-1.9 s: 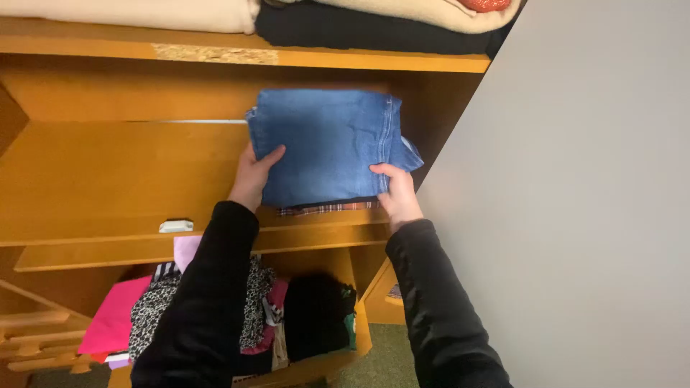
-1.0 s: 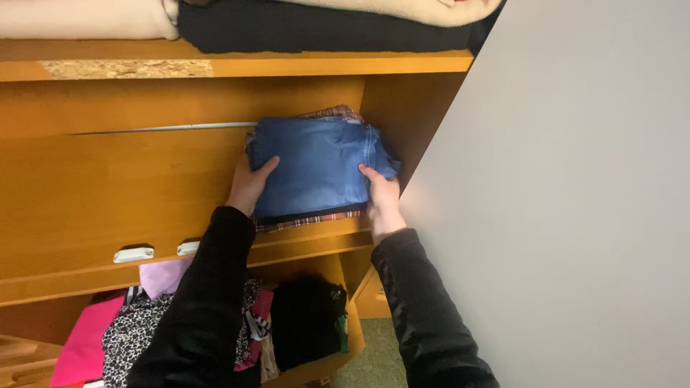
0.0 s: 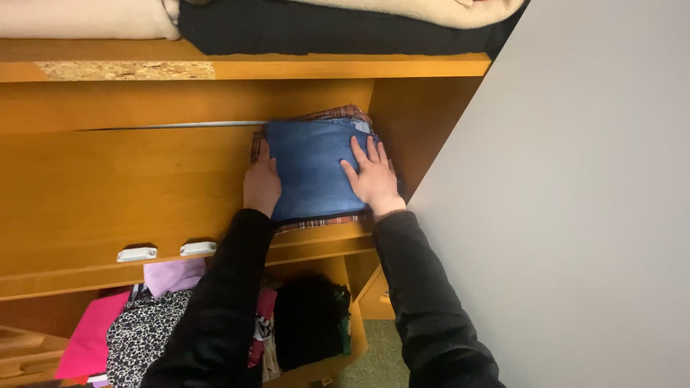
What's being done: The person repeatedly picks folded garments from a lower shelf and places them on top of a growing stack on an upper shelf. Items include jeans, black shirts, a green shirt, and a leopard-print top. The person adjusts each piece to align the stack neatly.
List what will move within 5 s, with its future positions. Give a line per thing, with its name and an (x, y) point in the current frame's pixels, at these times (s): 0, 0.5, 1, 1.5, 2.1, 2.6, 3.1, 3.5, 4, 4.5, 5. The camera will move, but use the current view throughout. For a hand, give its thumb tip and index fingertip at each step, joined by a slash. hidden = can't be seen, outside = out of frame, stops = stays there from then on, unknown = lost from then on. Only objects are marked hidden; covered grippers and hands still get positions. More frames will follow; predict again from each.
left hand: (269, 158)/(263, 143) (242, 158)/(244, 162) (321, 155)/(319, 133) (318, 159)/(303, 136) (267, 179)/(258, 165) (258, 213)/(252, 211) (242, 218)/(244, 226) (256, 226)/(258, 229) (271, 243)/(273, 247) (275, 276)/(276, 280) (279, 305)/(277, 312)
right hand: (342, 161)/(352, 139) (349, 157)/(349, 135) (326, 155)/(325, 133) (321, 156)/(334, 131) (322, 157)/(337, 133) (338, 169)/(350, 148) (351, 185)/(353, 170) (335, 209)/(340, 213) (325, 250)/(330, 252) (331, 281)/(336, 284) (332, 305)/(338, 306)

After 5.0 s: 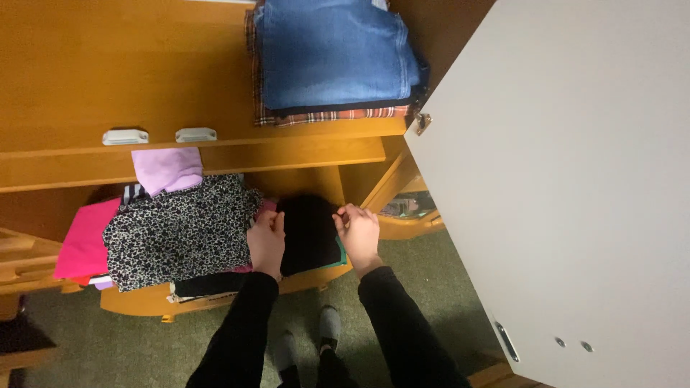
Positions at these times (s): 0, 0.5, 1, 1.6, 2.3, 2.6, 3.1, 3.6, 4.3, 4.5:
folded black garment: (308, 235) (308, 235) (308, 235) (308, 235) (306, 228) (308, 230) (312, 241) (313, 248) (311, 246) (308, 242)
left hand: (282, 213)/(279, 221) (293, 247)/(290, 252) (297, 270)/(297, 272) (305, 264)/(300, 267) (306, 275)/(302, 269) (304, 277)/(299, 274) (285, 257)/(294, 259) (308, 259)/(303, 257) (299, 254)/(292, 247) (300, 245)/(291, 236)
right hand: (334, 216)/(341, 216) (339, 240)/(343, 236) (333, 259)/(338, 255) (338, 256)/(349, 261) (332, 258)/(332, 259) (335, 247)/(330, 250) (341, 263)/(335, 260) (349, 247)/(338, 248) (333, 257)/(334, 257) (328, 250)/(329, 251)

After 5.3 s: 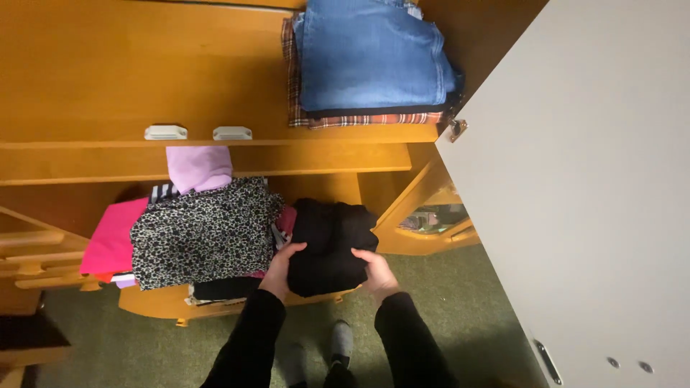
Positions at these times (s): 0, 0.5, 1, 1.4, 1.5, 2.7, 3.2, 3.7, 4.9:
folded black garment: (331, 247) (334, 232) (343, 192) (363, 122) (367, 108) (362, 68) (360, 70) (357, 69) (349, 67)
left hand: (310, 244)/(305, 234) (305, 222)/(300, 202) (304, 185)/(297, 168) (326, 110)/(315, 83) (329, 95)/(319, 70) (333, 58)/(299, 62) (334, 60)/(297, 64) (332, 62)/(296, 64) (324, 64)/(290, 68)
right hand: (348, 250)/(346, 247) (365, 233)/(358, 224) (381, 214)/(374, 195) (414, 128)/(406, 114) (410, 118)/(407, 100) outside/(414, 24) (396, 20)/(399, 22) (380, 15)/(384, 23) outside

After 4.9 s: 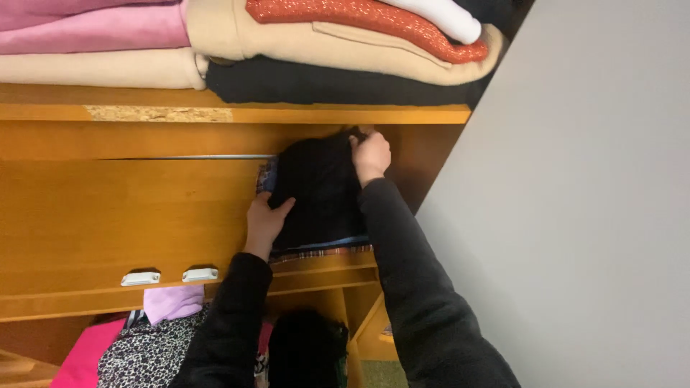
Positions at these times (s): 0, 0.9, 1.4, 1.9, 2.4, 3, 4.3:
left hand: (293, 196)/(266, 195) (289, 189)/(271, 190) (290, 194)/(272, 188) (293, 154)/(277, 161) (266, 159)/(256, 147) (310, 165)/(299, 151) (291, 207)/(280, 192)
right hand: (352, 136)/(362, 132) (362, 203)/(377, 200) (367, 212)/(381, 209) (356, 159)/(376, 158) (363, 160)/(360, 156) (331, 169)/(344, 152) (363, 164)/(377, 173)

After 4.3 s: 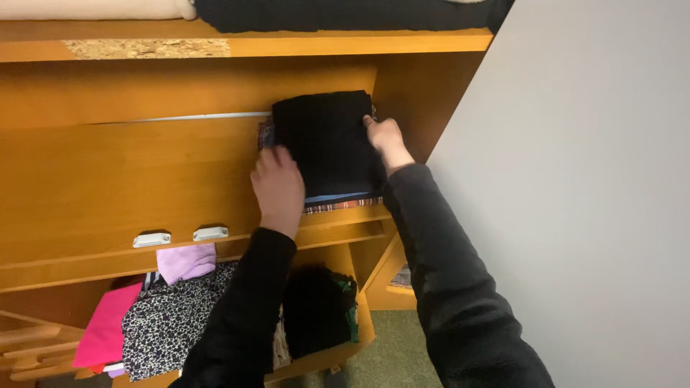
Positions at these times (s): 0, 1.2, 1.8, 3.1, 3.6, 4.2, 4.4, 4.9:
left hand: (292, 165)/(279, 149) (332, 141)/(331, 129) (305, 138)/(290, 113) (292, 219)/(268, 193) (278, 256)/(273, 243) (280, 292)/(283, 286) (286, 302)/(288, 296) (298, 333)/(301, 329)
right hand: (365, 118)/(379, 127) (355, 107)/(352, 99) (340, 122)/(359, 106) (359, 205)/(368, 195) (332, 256)/(339, 244) (330, 291)/(331, 281) (339, 300)/(338, 291) (352, 316)/(350, 315)

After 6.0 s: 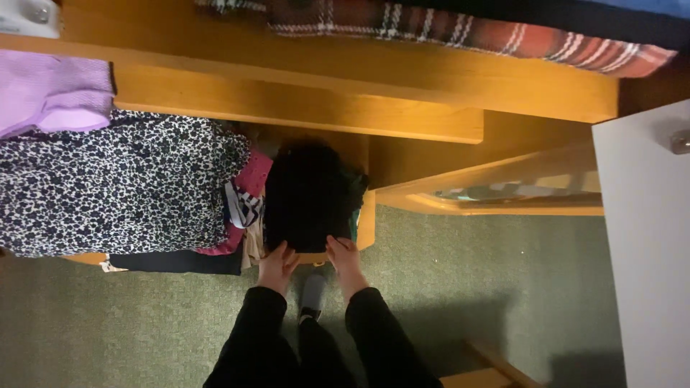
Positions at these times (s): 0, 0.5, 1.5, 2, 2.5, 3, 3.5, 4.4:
folded black garment: (309, 197) (304, 204) (304, 220) (300, 233) (299, 247) (304, 276) (298, 288) (309, 282)
left hand: (284, 244)/(284, 240) (278, 243)/(281, 241) (278, 247)/(261, 241) (291, 228)/(271, 233) (270, 273)/(269, 234) (279, 249)/(263, 238) (224, 241)/(227, 239) (127, 358)/(223, 247)
right hand: (328, 238)/(334, 240) (325, 244)/(333, 234) (340, 244)/(348, 233) (322, 242)/(329, 244) (319, 260)/(326, 241) (328, 292)/(340, 248) (334, 290)/(336, 244) (412, 239)/(403, 212)

